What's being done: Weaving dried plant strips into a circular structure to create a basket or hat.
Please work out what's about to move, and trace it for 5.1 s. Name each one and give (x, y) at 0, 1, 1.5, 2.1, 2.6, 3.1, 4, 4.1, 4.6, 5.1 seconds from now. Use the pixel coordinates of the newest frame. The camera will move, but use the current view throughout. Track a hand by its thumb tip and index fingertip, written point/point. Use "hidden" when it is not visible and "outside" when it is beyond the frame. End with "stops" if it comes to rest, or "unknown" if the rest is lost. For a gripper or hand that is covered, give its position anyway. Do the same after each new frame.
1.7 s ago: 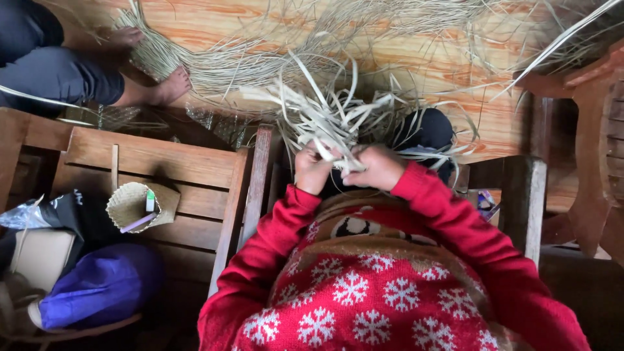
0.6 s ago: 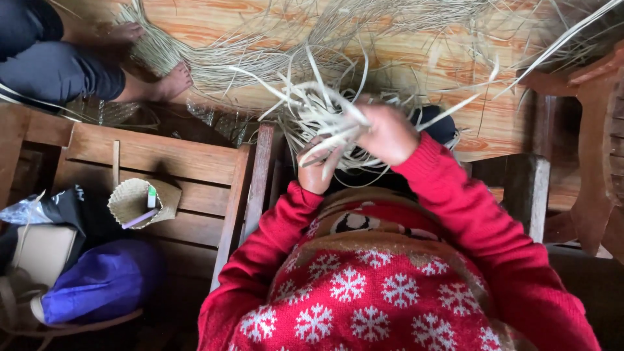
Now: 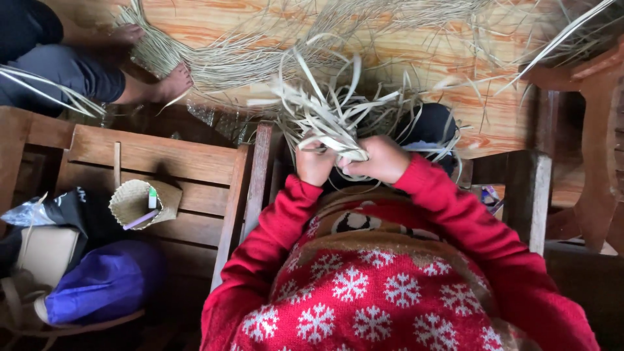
partly woven basket of pale dried strips: (336, 137) (336, 132) (335, 130) (335, 130) (338, 131) (337, 133) (335, 125) (337, 119) (336, 139) (337, 140)
left hand: (341, 137)/(335, 138) (337, 141)/(331, 130) (348, 144)/(347, 140) (344, 140)/(341, 140) (335, 141)/(337, 134) (341, 137)/(339, 134) (332, 131)/(327, 128) (333, 132)/(322, 125) (323, 89)/(313, 73) (194, 39)/(204, 46)
right hand: (340, 172)/(345, 160) (344, 151)/(357, 148) (353, 149)/(356, 147) (340, 141)/(357, 136) (346, 164)/(351, 145) (352, 151)/(354, 149) (360, 109)/(376, 68) (335, 171)/(325, 160) (343, 173)/(349, 167) (359, 172)/(355, 175)

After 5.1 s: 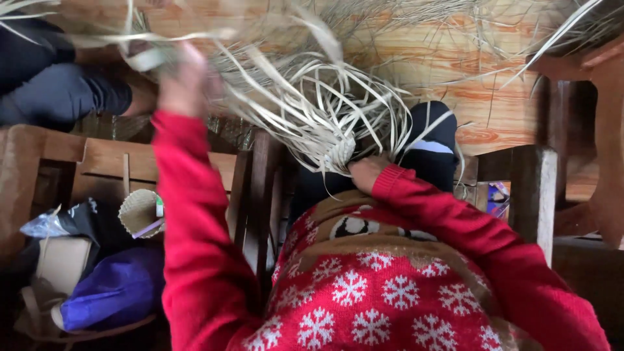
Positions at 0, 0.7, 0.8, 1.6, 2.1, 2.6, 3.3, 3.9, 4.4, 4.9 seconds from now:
partly woven basket of pale dried strips: (336, 144) (338, 145) (341, 140) (344, 137) (338, 139) (341, 135) (348, 142) (339, 149) (343, 150) (348, 150)
left hand: (192, 52)/(202, 58) (324, 164)/(317, 156) (334, 156)/(323, 149) (348, 143)/(339, 133) (342, 141)/(335, 135) (341, 145)/(336, 138) (329, 135)/(344, 143) (330, 166)/(333, 164) (329, 157)/(336, 150) (325, 155)/(336, 155)
right hand: (360, 175)/(356, 178) (354, 172)/(355, 171) (353, 171)/(355, 169) (357, 135)/(353, 127) (354, 135)/(355, 133) (336, 153)/(332, 144) (281, 259)/(280, 274) (344, 147)/(334, 143) (352, 139)/(343, 127) (360, 145)/(352, 136)

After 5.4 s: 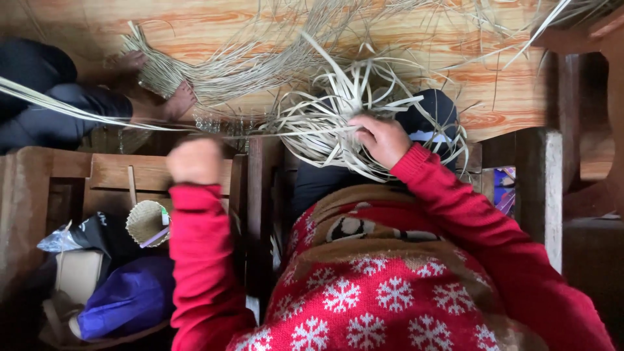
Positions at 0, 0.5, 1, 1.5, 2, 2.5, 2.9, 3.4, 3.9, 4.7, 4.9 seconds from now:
partly woven basket of pale dried strips: (343, 141) (342, 141) (349, 137) (343, 147) (339, 146) (334, 142) (350, 147) (345, 144) (343, 127) (343, 137) (349, 139)
left hand: (210, 152)/(211, 160) (340, 143)/(332, 138) (339, 142)/(330, 140) (339, 155)/(325, 159) (341, 159)/(345, 156) (352, 165)/(348, 175) (355, 170)/(366, 158) (350, 158)/(353, 156) (343, 131)/(343, 147) (343, 147)/(339, 162) (351, 151)/(348, 164)
right hand: (358, 133)/(352, 123) (353, 134)/(348, 131) (369, 135)/(365, 131) (360, 144)/(354, 143) (349, 141)/(343, 139) (322, 152)/(340, 148) outside/(305, 25) (368, 138)/(383, 147) (354, 125)/(357, 111) (385, 174)/(364, 146) (369, 148)/(366, 132)

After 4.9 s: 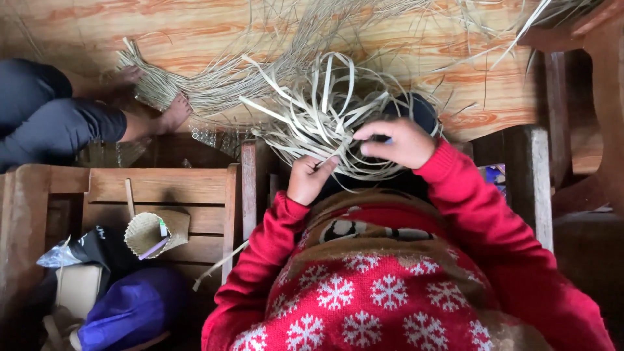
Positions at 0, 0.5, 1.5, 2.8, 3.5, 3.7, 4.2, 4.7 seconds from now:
partly woven basket of pale dried strips: (338, 143) (324, 140) (344, 145) (346, 150) (347, 150) (349, 147) (347, 148) (342, 147)
left hand: (341, 155)/(339, 168) (351, 162)/(349, 162) (347, 159)/(346, 160) (344, 164)/(348, 163) (344, 163)/(347, 163) (345, 162)/(347, 161) (346, 164)/(347, 159) (348, 168)/(351, 162)
right hand: (359, 151)/(355, 135) (321, 155)/(337, 153) (357, 19)/outside (355, 190)/(354, 185) (356, 175)/(368, 179) (349, 174)/(363, 176) (353, 170)/(352, 168) (345, 161)/(343, 161)

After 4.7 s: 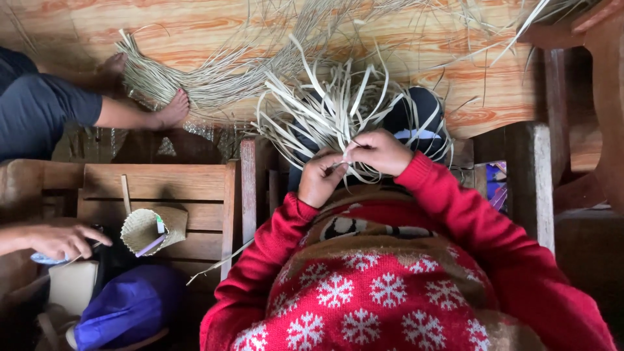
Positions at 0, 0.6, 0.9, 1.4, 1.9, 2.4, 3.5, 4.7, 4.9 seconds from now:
partly woven basket of pale dried strips: (343, 142) (338, 141) (335, 141) (341, 144) (324, 133) (325, 140) (320, 138) (325, 144) (332, 143)
left hand: (349, 164)/(352, 158) (346, 163)/(345, 159) (346, 163)/(343, 161) (342, 163)/(341, 158) (324, 152)/(327, 155) (320, 154)/(319, 151) (334, 157)/(330, 158) stops
right hand: (346, 157)/(344, 157) (346, 157)/(351, 152) (336, 158)/(352, 155) (343, 185)/(357, 182) (330, 159)/(331, 153) (333, 166)/(338, 164) (328, 152)/(345, 150) (334, 192)/(336, 180) (340, 164)/(353, 160)

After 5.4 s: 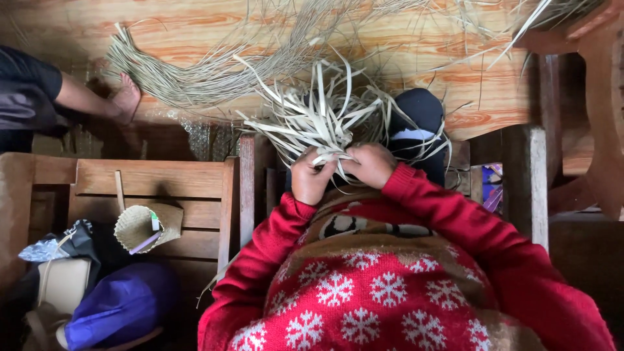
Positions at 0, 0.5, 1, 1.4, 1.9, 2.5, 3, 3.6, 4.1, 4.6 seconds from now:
partly woven basket of pale dried strips: (331, 144) (333, 143) (329, 139) (325, 137) (329, 140) (326, 143) (328, 140) (320, 137) (319, 144) (310, 145)
left hand: (336, 156)/(333, 157) (336, 154)/(337, 152) (339, 157)/(336, 156) (337, 158)/(337, 152) (341, 156)/(339, 152) (342, 157)/(340, 154) (338, 153)/(333, 149) (338, 165)/(328, 163) (341, 160)/(333, 160) (346, 164)/(331, 155)
right hand: (340, 168)/(358, 167) (345, 167)/(352, 164) (334, 156)/(359, 155) (339, 144)/(350, 138) (341, 165)/(360, 163) (334, 170)/(338, 166) (342, 155)/(356, 157) (322, 149)/(329, 147) (343, 152)/(342, 154) (338, 162)/(336, 156)

